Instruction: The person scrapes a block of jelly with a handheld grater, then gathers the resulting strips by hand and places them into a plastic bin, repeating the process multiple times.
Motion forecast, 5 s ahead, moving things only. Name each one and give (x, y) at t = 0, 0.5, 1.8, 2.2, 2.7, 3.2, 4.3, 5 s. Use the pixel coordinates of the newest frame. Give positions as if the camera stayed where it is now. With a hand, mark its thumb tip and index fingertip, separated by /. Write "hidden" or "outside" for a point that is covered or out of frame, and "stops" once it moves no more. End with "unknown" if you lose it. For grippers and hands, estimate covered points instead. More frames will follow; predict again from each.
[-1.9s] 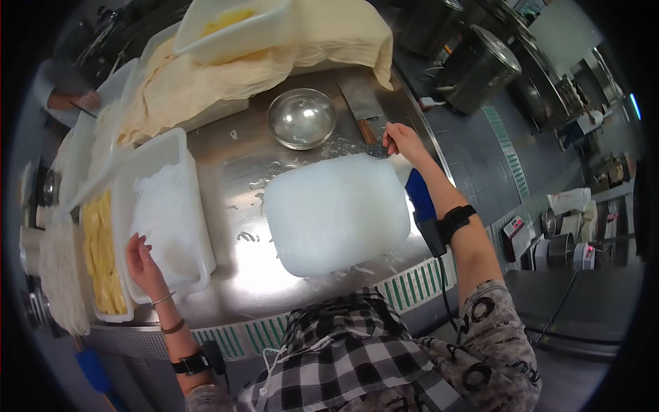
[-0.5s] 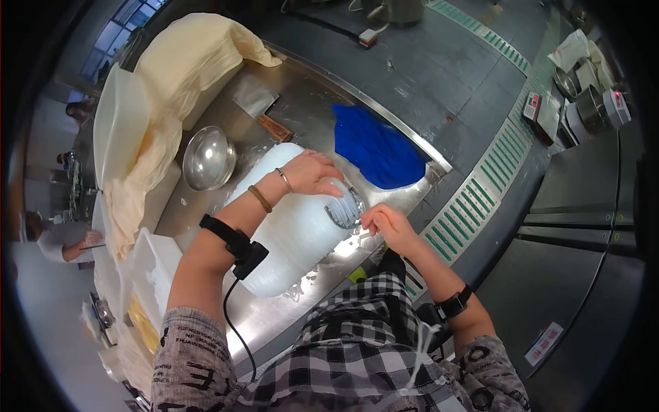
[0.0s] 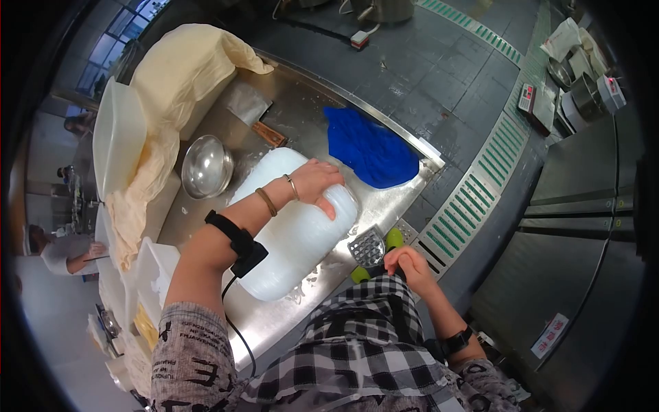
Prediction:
perforated metal grater: (368, 248) (379, 233) (343, 242) (320, 249) (387, 222) (415, 197) (238, 160) (314, 147)
cleaver with wooden handle: (254, 112) (254, 112) (254, 112) (254, 112) (254, 112) (254, 112) (254, 112) (262, 97)
bunch of translucent jelly strips: (338, 194) (350, 187) (144, 251) (165, 301) hidden hidden hidden hidden
left hand: (330, 218)/(340, 186) (341, 200)/(340, 182) (131, 256)/(128, 242) (155, 305)/(152, 310) (319, 169)/(322, 167) (336, 167)/(339, 163) (253, 279)/(245, 269) (267, 109)/(273, 115)
right hand: (398, 257)/(392, 263) (413, 241)/(405, 248) (389, 235)/(380, 246) (359, 239)/(353, 252) (434, 223)/(421, 232) (463, 195)/(451, 204) (231, 136)/(238, 147) (335, 129)/(333, 143)

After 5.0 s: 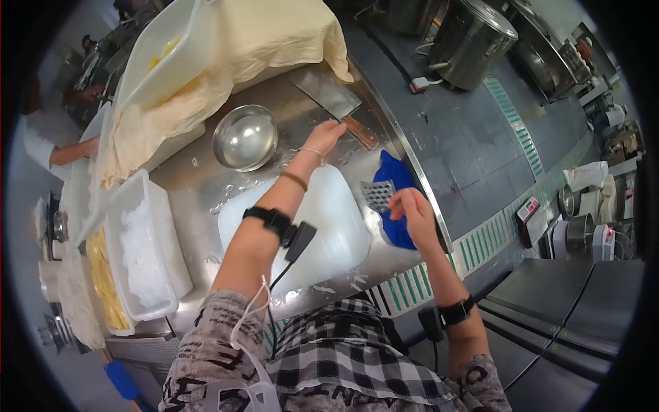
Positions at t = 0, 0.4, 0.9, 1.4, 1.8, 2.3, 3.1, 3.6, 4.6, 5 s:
perforated metal grater: (378, 195) (297, 158) (308, 190) (335, 241) (351, 265) (363, 283) (413, 267) (422, 263) (328, 265) (396, 259)
bunch of translucent jelly strips: hidden hidden hidden (341, 230) (341, 230) (357, 239) (372, 234) (376, 205) (129, 248) hidden
left hand: (344, 126)/(341, 131) (335, 299)/(347, 292) (340, 297)/(354, 283) (340, 294)/(354, 278) (318, 288)/(333, 287) (335, 261)/(374, 229) (363, 245)/(367, 226) (371, 212)/(377, 202) (113, 244)/(115, 243) (279, 294)/(284, 281)
right hand: (405, 192)/(395, 201) (307, 137)/(306, 151) (317, 175)/(320, 189) (353, 238)/(348, 247) (370, 278)/(362, 281) (376, 306)/(372, 307) (436, 294)/(424, 293) (447, 291)/(436, 289) (371, 286)/(359, 288) (429, 290)/(414, 286)

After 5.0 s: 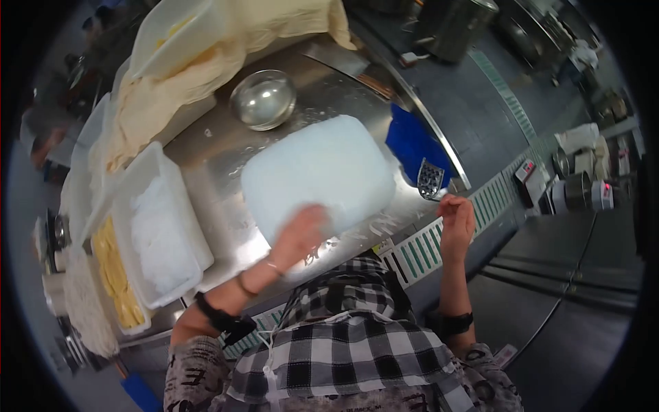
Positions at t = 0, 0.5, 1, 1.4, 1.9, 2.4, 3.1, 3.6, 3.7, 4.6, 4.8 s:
perforated metal grater: (430, 179) (445, 221) (413, 216) (372, 204) (349, 177) (302, 121) (314, 144) (343, 187) (353, 201) (389, 247) (396, 242)
small jelly scraps: (379, 226) (376, 223) (309, 259) (229, 253) hidden hidden hidden hidden hidden hidden hidden
left hand: (319, 236)/(325, 218) (380, 237)/(388, 220) (301, 273)/(308, 265) (223, 251)/(222, 250) (308, 271)/(311, 263) (292, 278)/(294, 276) (213, 221)/(211, 209) (336, 198)/(329, 165) (345, 201)/(342, 165) (366, 220)/(393, 193) (378, 207)/(388, 183)
right hand: (465, 204)/(451, 203) (475, 247)/(462, 244) (449, 236)/(436, 237) (414, 216)/(398, 218) (384, 172)/(372, 181) (304, 95)/(306, 109) (322, 125)/(323, 141) (360, 190)/(358, 199) (368, 208)/(365, 214) (396, 273)/(396, 272) (404, 270)/(403, 268)

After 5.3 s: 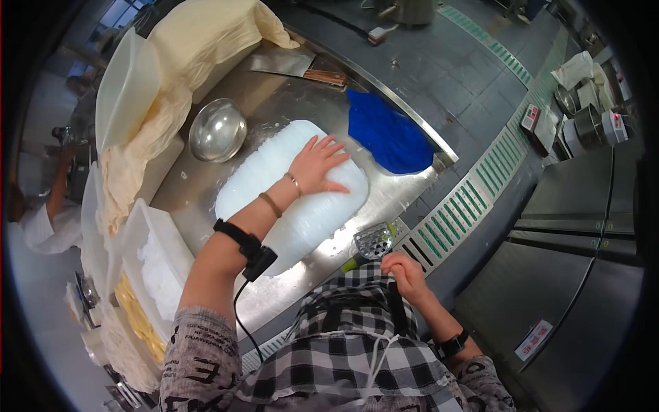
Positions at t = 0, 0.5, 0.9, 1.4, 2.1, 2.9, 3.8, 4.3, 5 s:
perforated metal grater: (374, 241) (381, 234) (371, 231) (323, 245) (248, 177) (246, 178) (315, 244) (335, 264) (345, 246)
bunch of translucent jelly strips: (335, 170) (347, 150) (244, 113) (110, 221) hidden hidden hidden hidden hidden
bunch of translucent jelly strips: hidden hidden hidden hidden hidden hidden (296, 205) (296, 205) (252, 188)
left hand: (344, 192)/(346, 152) (343, 172)/(343, 153) (270, 118)/(272, 119) (75, 219)/(82, 215) (148, 300)/(142, 294) (298, 282)/(297, 266) (296, 284)/(299, 270) (315, 248)/(316, 211) (230, 176)/(237, 176)
right hand: (391, 267)/(388, 267) (400, 257)/(394, 259) (397, 250)/(389, 253) (355, 250)/(346, 257) (252, 154)/(258, 165) (241, 155)/(251, 170) (339, 267)/(336, 265) (352, 286)/(351, 284) (372, 264)/(363, 268)

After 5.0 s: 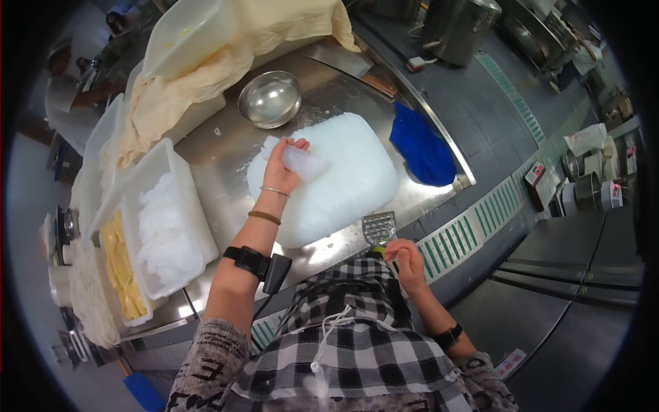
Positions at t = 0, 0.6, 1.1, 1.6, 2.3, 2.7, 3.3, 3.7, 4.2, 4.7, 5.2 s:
perforated metal grater: (379, 228) (363, 220) (337, 224) (335, 226) (332, 214) (278, 154) (275, 151) (290, 181) (317, 220) (339, 245) (372, 221)
bunch of translucent jelly strips: (297, 159) (196, 112) (132, 227) (153, 235) hidden hidden hidden hidden hidden hidden hidden
small jelly scraps: hidden hidden (216, 235) (226, 234) (237, 241) hidden hidden hidden hidden hidden hidden
left hand: (284, 139)/(291, 142) (147, 72)/(158, 72) (104, 218)/(109, 213) (249, 252)/(244, 236) (242, 248)/(240, 244) (138, 241)/(137, 235) (287, 259)/(261, 227) (307, 246)/(275, 213) (307, 246)/(277, 212) (320, 248)/(319, 206) (324, 211)/(336, 194)
right hand: (399, 248)/(390, 251) (391, 237)/(381, 239) (367, 236)/(358, 241) (367, 237)/(358, 241) (364, 221)/(355, 226) (288, 130)/(289, 144) (275, 125)/(278, 140) (301, 167)/(302, 180) (334, 236)/(330, 239) (350, 273)/(349, 270) (401, 249)/(391, 251)

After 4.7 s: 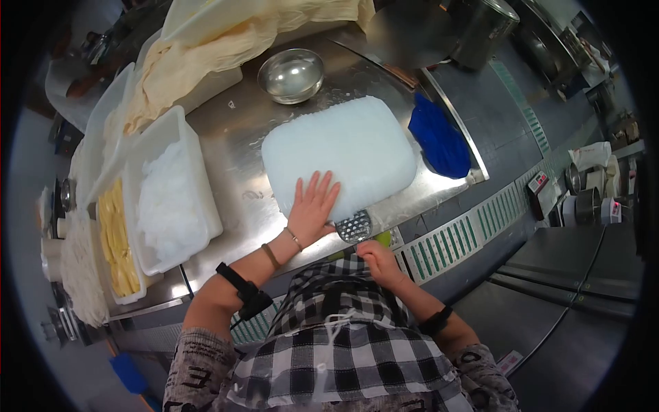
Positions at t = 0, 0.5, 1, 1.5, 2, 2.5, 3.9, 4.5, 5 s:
perforated metal grater: (353, 227) (397, 200) (409, 197) (388, 190) (335, 180) (265, 123) (313, 213) (340, 239) (367, 221)
bunch of translucent jelly strips: (326, 168) (337, 169) (294, 135) (178, 113) (161, 219) hidden hidden hidden hidden
bunch of translucent jelly strips: hidden hidden hidden hidden hidden hidden (311, 172) (311, 172) (290, 168)
left hand: (333, 229)/(337, 184) (340, 191)/(355, 174) (288, 116)/(296, 117) (107, 100)/(120, 88) (128, 225)/(136, 227) (149, 243)/(145, 246) (314, 231)/(274, 198) (325, 225)/(331, 183) (299, 164)/(302, 162)
right hand: (363, 257)/(362, 254) (424, 231)/(413, 233) (444, 222)/(430, 222) (428, 210)/(412, 211) (371, 182)/(358, 190) (270, 95)/(271, 109) (329, 237)/(327, 237) (356, 273)/(355, 269) (386, 249)/(378, 249)

